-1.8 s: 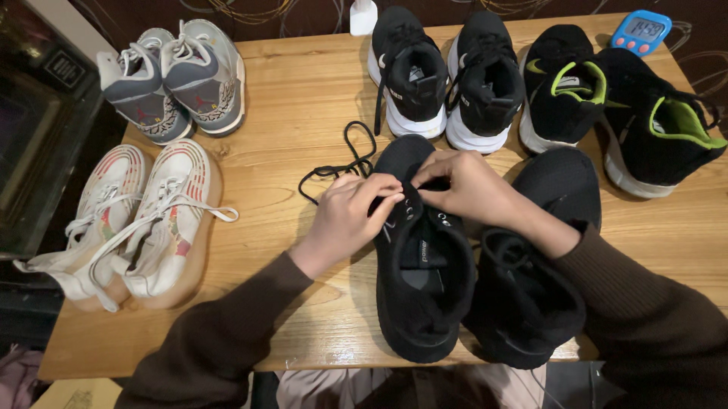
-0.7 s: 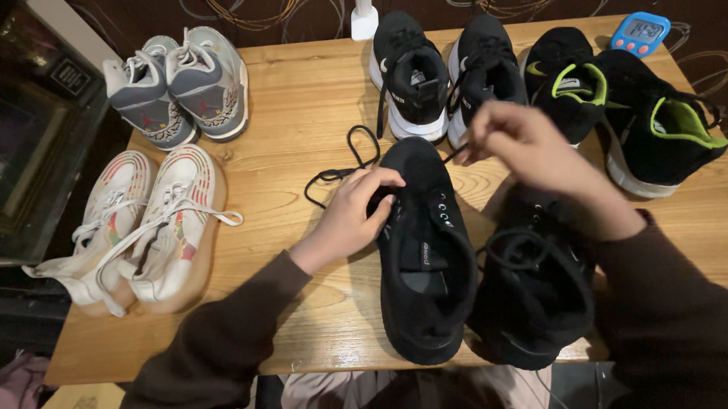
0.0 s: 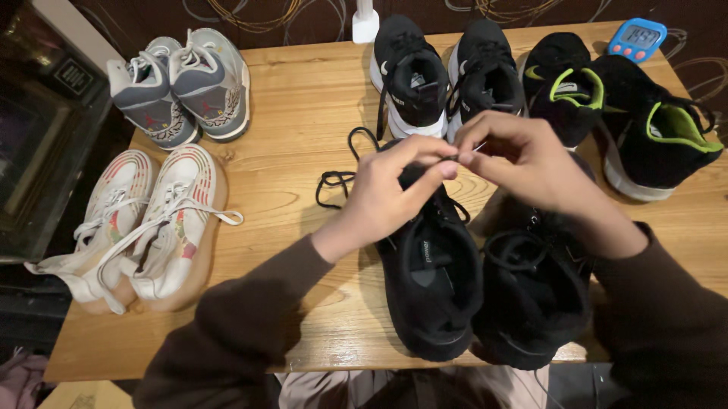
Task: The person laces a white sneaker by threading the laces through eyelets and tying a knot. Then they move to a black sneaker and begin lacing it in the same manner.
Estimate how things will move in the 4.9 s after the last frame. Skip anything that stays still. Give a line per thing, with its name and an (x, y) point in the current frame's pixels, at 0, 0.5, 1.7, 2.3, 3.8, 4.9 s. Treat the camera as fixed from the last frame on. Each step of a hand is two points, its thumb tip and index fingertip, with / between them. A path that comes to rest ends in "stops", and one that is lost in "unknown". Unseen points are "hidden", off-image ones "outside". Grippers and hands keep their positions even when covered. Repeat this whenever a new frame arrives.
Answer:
black shoelace: (350, 177) (351, 174) (353, 177) (353, 177) (359, 175) (365, 190)
left hand: (451, 168)/(451, 149) (314, 79)/(318, 71) (434, 188)/(432, 181) (437, 191)/(435, 182) (436, 215)/(441, 209) (359, 162)/(346, 159)
right hand: (468, 160)/(463, 157) (454, 201)/(421, 185) (453, 186)/(449, 182) (457, 194)/(452, 187) (510, 155)/(505, 160) (526, 111)/(511, 96)

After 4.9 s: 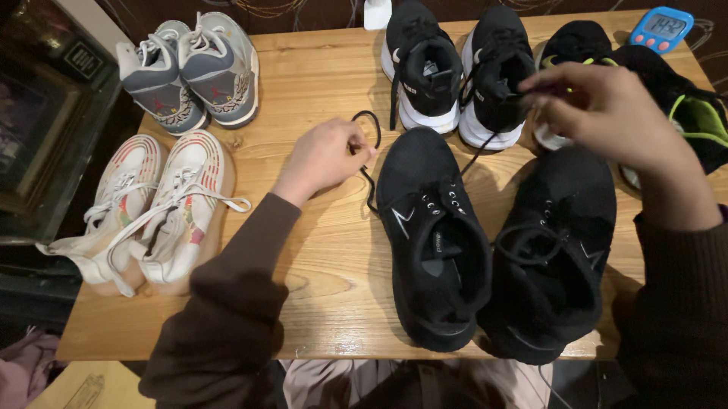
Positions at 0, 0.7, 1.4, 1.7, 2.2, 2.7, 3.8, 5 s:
black shoelace: (373, 182) (353, 196) (356, 198) (385, 177) (391, 170) (391, 171) (375, 187) (387, 164)
left hand: (367, 153)/(354, 150) (311, 135)/(304, 112) (387, 141)/(391, 129) (420, 144)/(427, 129) (402, 114)/(411, 107) (410, 122)/(420, 116) (320, 60)/(327, 52) (361, 80)/(369, 72)
right hand: (542, 100)/(527, 85) (501, 120)/(484, 114) (477, 138)/(481, 130) (466, 151)/(459, 137) (455, 168)/(445, 155) (454, 170)/(442, 159) (474, 154)/(472, 160) (549, 91)/(560, 68)

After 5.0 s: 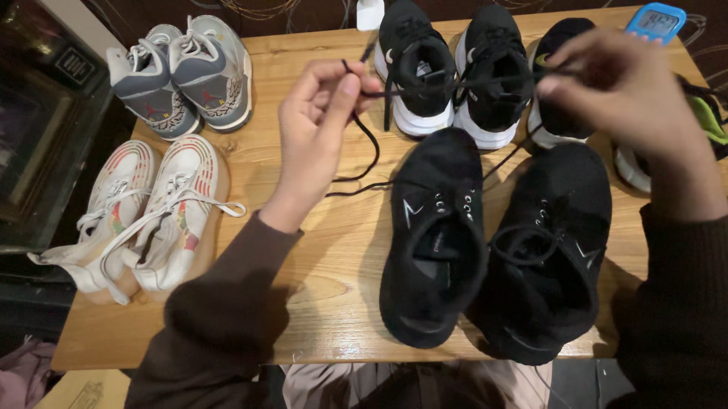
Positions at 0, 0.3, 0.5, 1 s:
left hand: (352, 82)/(360, 74) (370, 97)/(377, 91) (389, 111)/(395, 103) (351, 82)/(358, 75)
right hand: (541, 89)/(551, 66) (487, 183)/(479, 164) (482, 193)/(471, 187) (480, 190)/(474, 186)

